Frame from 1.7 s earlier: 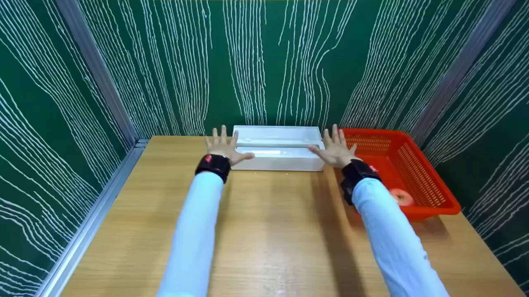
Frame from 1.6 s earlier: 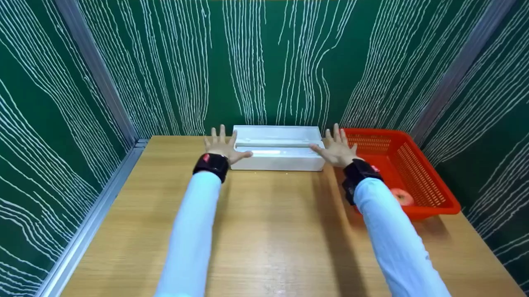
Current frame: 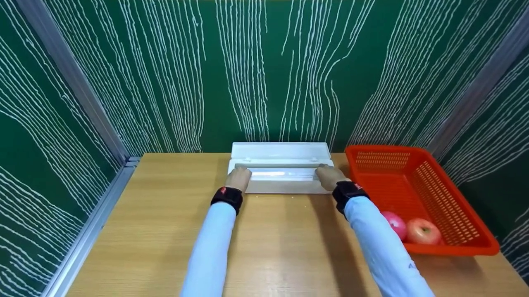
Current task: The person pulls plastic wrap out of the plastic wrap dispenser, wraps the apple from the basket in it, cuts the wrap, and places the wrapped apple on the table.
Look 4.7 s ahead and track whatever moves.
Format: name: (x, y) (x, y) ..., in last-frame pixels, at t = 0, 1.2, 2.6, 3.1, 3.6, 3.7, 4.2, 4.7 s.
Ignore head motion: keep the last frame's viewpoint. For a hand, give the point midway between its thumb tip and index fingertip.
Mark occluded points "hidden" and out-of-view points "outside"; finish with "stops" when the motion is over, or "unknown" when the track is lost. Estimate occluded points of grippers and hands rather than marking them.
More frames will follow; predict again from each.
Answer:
clear plastic wrap sheet: (282, 174) (281, 172) (282, 172) (282, 171) (282, 171) (282, 171) (283, 168) (283, 163)
left hand: (256, 175) (259, 165) (258, 158) (257, 157) (255, 159) (255, 158) (253, 152) (254, 144)

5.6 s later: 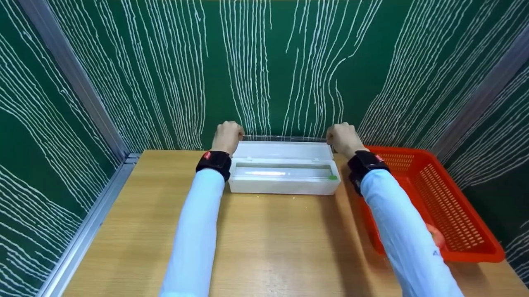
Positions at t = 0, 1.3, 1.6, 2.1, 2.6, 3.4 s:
clear plastic wrap sheet: (285, 155) (288, 144) (287, 140) (289, 135) (290, 130) (291, 119)
left hand: (252, 133) (253, 110) (253, 105) (253, 95) (249, 88) (248, 72)
right hand: (340, 139) (347, 119) (350, 114) (353, 106) (357, 98) (363, 79)

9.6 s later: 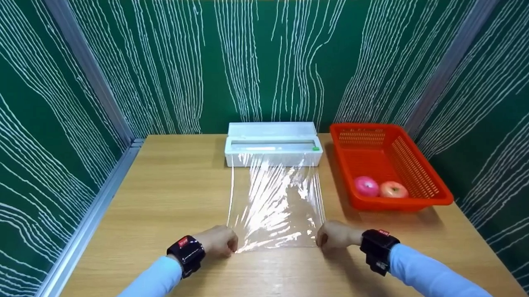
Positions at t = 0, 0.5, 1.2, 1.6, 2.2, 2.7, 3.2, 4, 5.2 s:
bright pink apple: (366, 187) (366, 187) (366, 187) (365, 185) (363, 185) (358, 157) (285, 205) (279, 218) (282, 219)
left hand: (241, 252) (247, 245) (266, 233) (267, 234) (267, 230) (267, 231) (266, 234) (270, 230) (290, 226)
right hand: (333, 247) (331, 245) (370, 177) (372, 181) (373, 181) (365, 158) (297, 203) (289, 216) (304, 232)

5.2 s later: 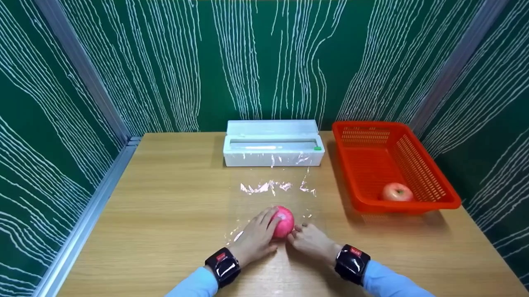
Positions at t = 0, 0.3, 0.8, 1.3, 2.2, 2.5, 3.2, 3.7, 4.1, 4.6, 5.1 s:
clear plastic wrap sheet: (277, 198) (277, 196) (276, 190) (277, 184) (276, 185) (275, 183) (275, 182) (275, 180) (275, 176) (275, 175) (276, 170)
bright pink apple: (282, 222) (282, 219) (282, 216) (280, 206) (276, 191) (275, 189) (276, 186) (275, 184) (278, 179) (278, 176) (277, 170)
left hand: (290, 230) (293, 224) (293, 215) (290, 202) (282, 178) (283, 177) (270, 178) unknown
right hand: (305, 236) (301, 233) (304, 226) (312, 204) (307, 178) (291, 176) (287, 183) (288, 181) (288, 176) (292, 167) (290, 171)

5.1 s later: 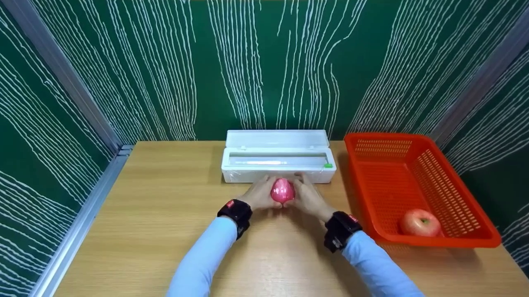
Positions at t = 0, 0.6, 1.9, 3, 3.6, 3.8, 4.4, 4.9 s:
left hand: (293, 191) (290, 184) (289, 182) (296, 195) (309, 223) (312, 224) (326, 179) (339, 166)
right hand: (297, 192) (298, 185) (298, 180) (348, 147) (331, 167) (329, 168) (332, 168) (335, 165)

